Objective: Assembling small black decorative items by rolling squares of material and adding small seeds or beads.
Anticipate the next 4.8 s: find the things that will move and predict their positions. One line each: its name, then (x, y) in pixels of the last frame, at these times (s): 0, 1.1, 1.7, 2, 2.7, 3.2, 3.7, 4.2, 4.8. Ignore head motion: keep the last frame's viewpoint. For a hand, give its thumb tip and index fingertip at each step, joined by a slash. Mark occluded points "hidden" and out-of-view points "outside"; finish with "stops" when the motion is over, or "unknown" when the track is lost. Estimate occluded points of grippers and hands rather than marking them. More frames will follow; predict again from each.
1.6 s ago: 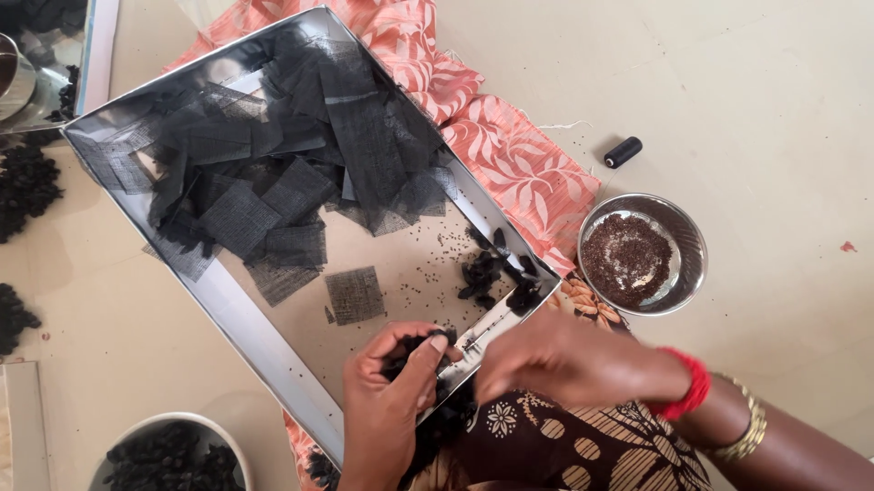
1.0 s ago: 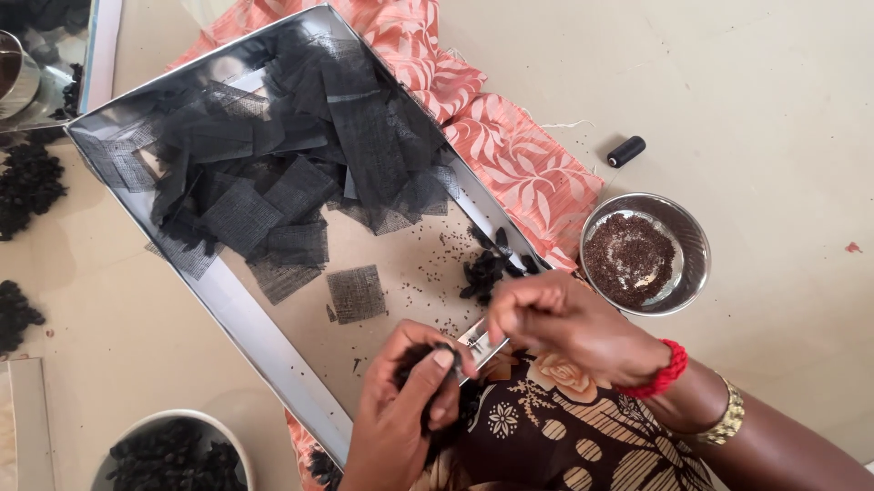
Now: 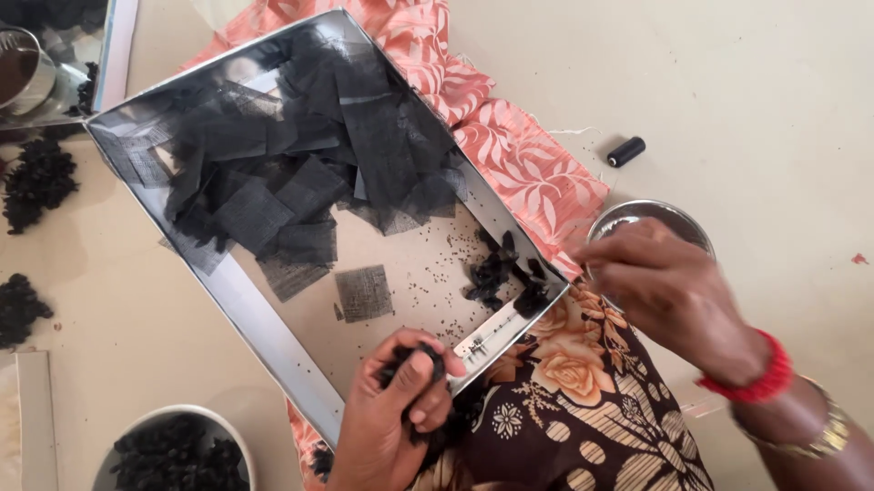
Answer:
bunch of black rolled fabric buds: (423, 393) (429, 398) (437, 394) (420, 396) (437, 396) (446, 390) (422, 376) (430, 379) (435, 385)
small black rolled fabric bud: hidden hidden hidden hidden hidden hidden (430, 326) (443, 327) (452, 332)
left hand: (414, 351)/(425, 349) (444, 359)/(438, 358) (421, 348)/(433, 336) (404, 354)/(413, 349) (458, 359)/(459, 361) (473, 365)/(479, 368) (429, 338)/(440, 334) (440, 340)/(448, 330) (446, 344)/(454, 335)
right hand: (599, 278)/(594, 279) (564, 303)/(538, 267) (483, 379)/(420, 360) (579, 308)/(559, 304) (673, 288)/(643, 278) (490, 324)/(478, 312) (455, 342)/(448, 330) (462, 344)/(452, 329) (472, 340)/(459, 326)

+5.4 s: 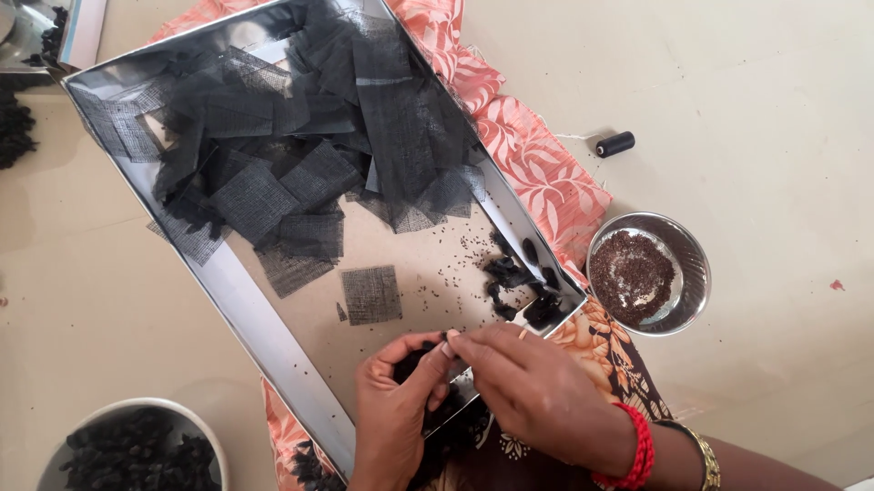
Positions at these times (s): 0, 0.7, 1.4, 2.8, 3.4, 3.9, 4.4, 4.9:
bunch of black rolled fabric buds: (433, 393) (430, 382) (434, 379) (430, 396) (432, 386) (422, 386) (446, 377) (424, 378)
left hand: (447, 349)/(452, 339) (454, 350)/(457, 339) (455, 342)/(458, 336) (429, 344)/(440, 339) (444, 345)/(456, 340) (446, 353)/(450, 345) (472, 367)/(471, 363) (460, 360)/(450, 350)
right hand: (478, 368)/(458, 338) (494, 340)/(484, 353) (510, 308)/(502, 326) (610, 283)/(612, 278) (512, 368)/(493, 372) (556, 329)/(543, 351) (596, 291)/(576, 242) (529, 399)/(507, 396)

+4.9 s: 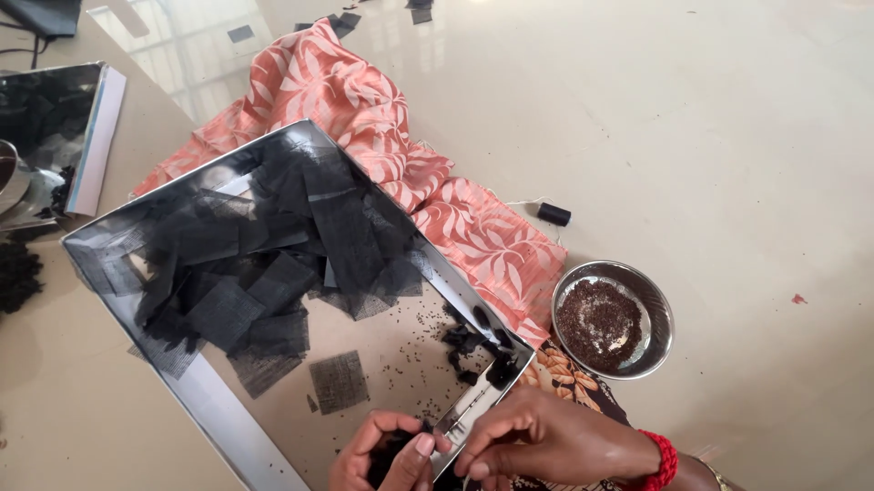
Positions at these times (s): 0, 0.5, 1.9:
bunch of black rolled fabric buds: (393, 458) (410, 460) (422, 476)
left hand: (425, 434)/(417, 426) (436, 442)/(430, 438) (450, 456)/(451, 450)
right hand: (478, 464)/(460, 465) (497, 424)/(491, 432) (489, 392)/(464, 344)

